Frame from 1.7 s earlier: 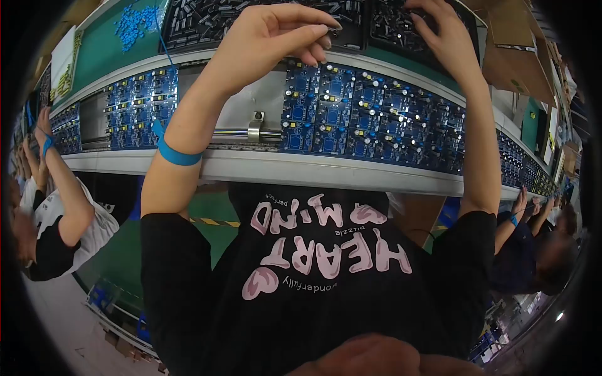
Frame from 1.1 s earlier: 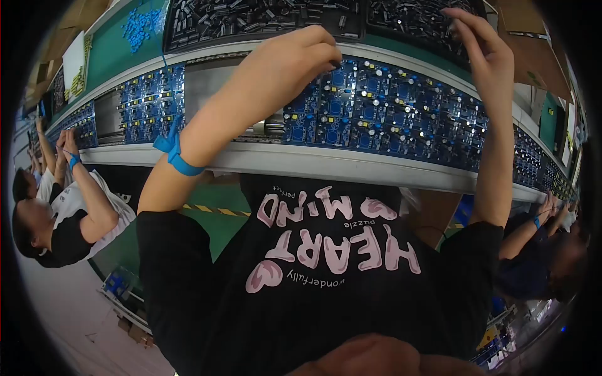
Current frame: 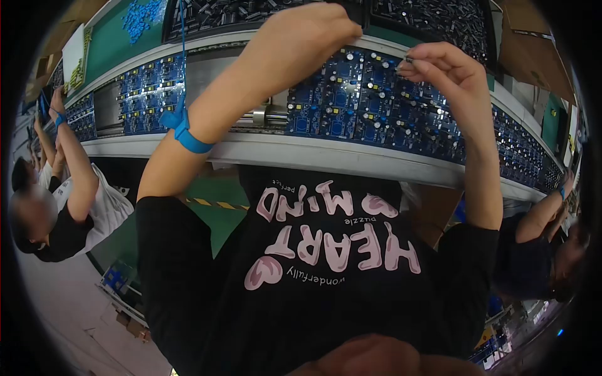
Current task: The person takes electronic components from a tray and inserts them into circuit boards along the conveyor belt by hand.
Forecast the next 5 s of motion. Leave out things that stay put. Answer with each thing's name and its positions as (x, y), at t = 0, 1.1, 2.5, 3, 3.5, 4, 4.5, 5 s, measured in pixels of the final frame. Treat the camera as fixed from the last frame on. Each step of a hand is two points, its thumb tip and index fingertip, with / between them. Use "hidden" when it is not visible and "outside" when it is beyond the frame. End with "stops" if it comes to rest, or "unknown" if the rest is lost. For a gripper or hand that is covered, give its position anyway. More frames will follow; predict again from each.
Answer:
small black capacitor: (408, 60) (363, 86) (360, 84) hidden hidden hidden hidden hidden
small black capacitor: hidden hidden hidden hidden hidden hidden (400, 76) (368, 112)
left hand: (341, 37)/(354, 29) (317, 25)/(328, 16) (338, 87)/(347, 77) (335, 87)/(349, 79) (347, 89)/(355, 79) (341, 13)/(350, 3) (331, 25)/(342, 14) (314, 88)/(332, 73)
right hand: (420, 62)/(406, 51) (371, 87)/(372, 82) (369, 85)/(364, 78) (371, 87)/(366, 78) (424, 26)/(418, 15) (425, 32)/(418, 20) (411, 74)/(399, 67) (380, 109)/(377, 105)

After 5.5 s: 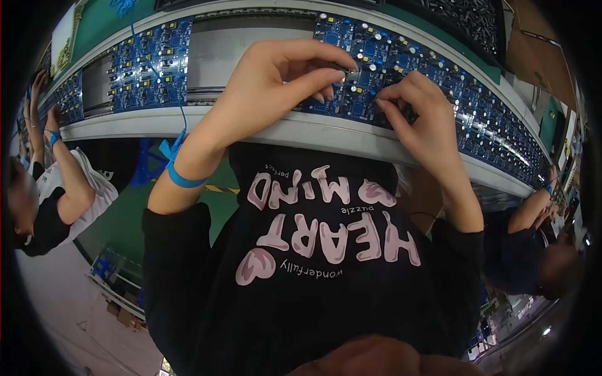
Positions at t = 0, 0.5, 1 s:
left hand: (335, 78)/(352, 65) (336, 80)/(355, 73) (348, 102)/(365, 93)

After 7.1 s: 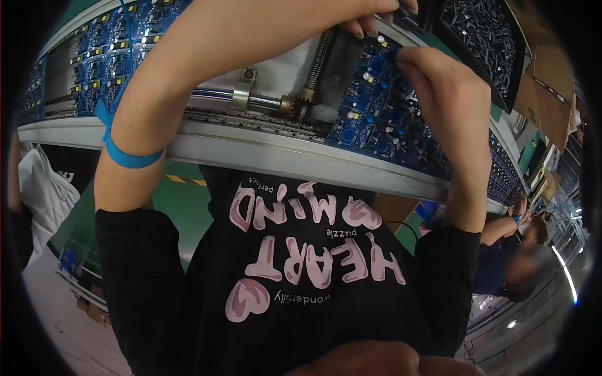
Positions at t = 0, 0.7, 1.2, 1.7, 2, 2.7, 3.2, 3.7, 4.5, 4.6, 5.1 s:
large black capacitor: hidden hidden (394, 49) (396, 56) (401, 59) (398, 58) (398, 56) hidden hidden hidden hidden
small black capacitor: hidden hidden (490, 79) (483, 85) (479, 81) (470, 78) (462, 79) (432, 84) (388, 95) (388, 97) hidden
right hand: (409, 66)/(406, 57) (500, 50)/(501, 34) (499, 86)/(501, 73) (491, 92)/(487, 74) (489, 91)/(479, 68) (480, 89)/(472, 70) (472, 90)/(463, 70) (442, 91)/(436, 76) (398, 99)/(398, 92) (398, 100)/(398, 92) (478, 73)/(479, 57)

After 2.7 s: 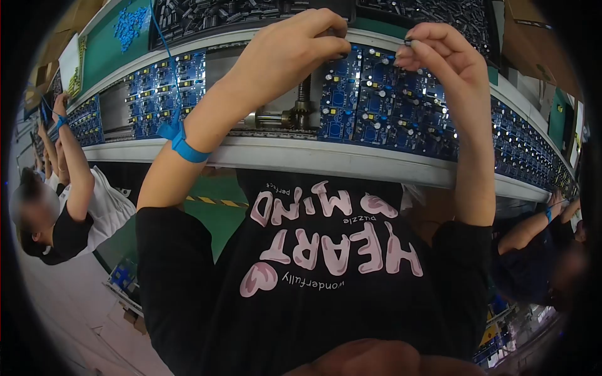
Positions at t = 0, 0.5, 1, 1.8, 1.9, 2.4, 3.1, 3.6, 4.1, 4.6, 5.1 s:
small black capacitor: (408, 42) (394, 46) (374, 63) (352, 87) (351, 88) hidden hidden hidden hidden hidden hidden
large black capacitor: hidden hidden hidden hidden hidden (312, 32) (314, 37) (309, 20) (312, 35) (317, 59) (317, 70)
small black capacitor: hidden hidden hidden hidden hidden hidden outside (411, 14) (395, 53) (388, 64) (402, 78)
left hand: (333, 52)/(345, 45) (332, 55)/(344, 47) (338, 58)/(349, 49) (275, 19)/(288, 7) (277, 22)/(293, 11) (289, 32)/(318, 24) (298, 34)/(321, 25) (289, 25)/(315, 14) (299, 33)/(328, 35) (312, 60)/(325, 48) (304, 65)/(323, 64)
right hand: (422, 47)/(408, 34) (408, 51)/(394, 38) (385, 64)/(376, 55) (361, 87)/(360, 82) (360, 88)/(359, 82) (409, 34)/(402, 19) (429, 2)/outside (423, 20)/(407, 6) (405, 52)/(382, 44) (401, 66)/(384, 54) (414, 81)/(400, 69)

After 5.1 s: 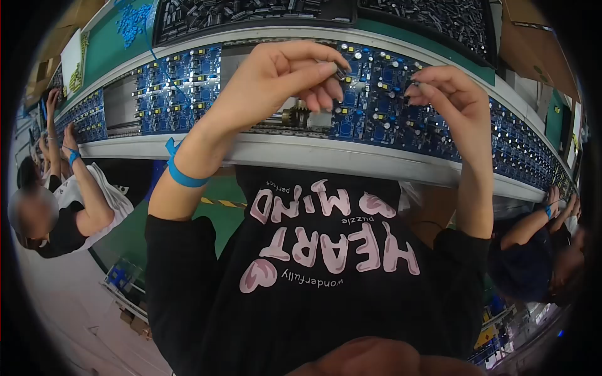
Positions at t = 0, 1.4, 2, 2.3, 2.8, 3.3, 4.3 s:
small black capacitor: (415, 84) (415, 93) (406, 89) (391, 102) (361, 117) (362, 117) hidden
left hand: (328, 67)/(344, 67) (331, 90)/(355, 84) (346, 92)/(353, 78) (321, 17)/(327, 6) (293, 19)/(300, 10) (297, 80)/(313, 69) (329, 126)/(347, 115)
right hand: (426, 87)/(414, 76) (426, 95)/(413, 84) (416, 94)/(406, 81) (401, 106)/(395, 97) (369, 120)/(372, 117) (371, 119)/(372, 116) (398, 126)/(399, 118)

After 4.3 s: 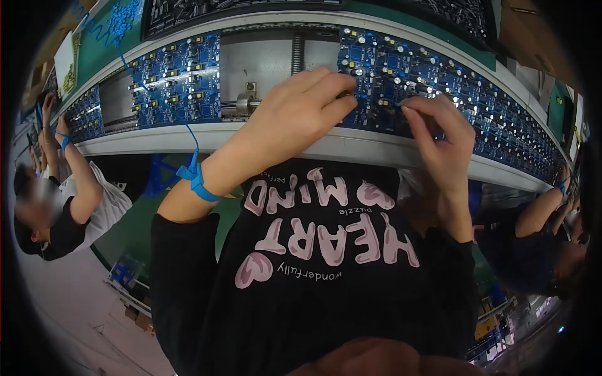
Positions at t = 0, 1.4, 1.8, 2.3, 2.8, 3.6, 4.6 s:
left hand: (333, 112)/(351, 100) (331, 111)/(346, 95) (134, 107)/(122, 100) (122, 114)/(114, 108) unknown
right hand: (404, 111)/(405, 103) (438, 114)/(440, 111) (424, 120)/(430, 118) outside outside (312, 230)/(295, 215) (325, 126)/(341, 117)

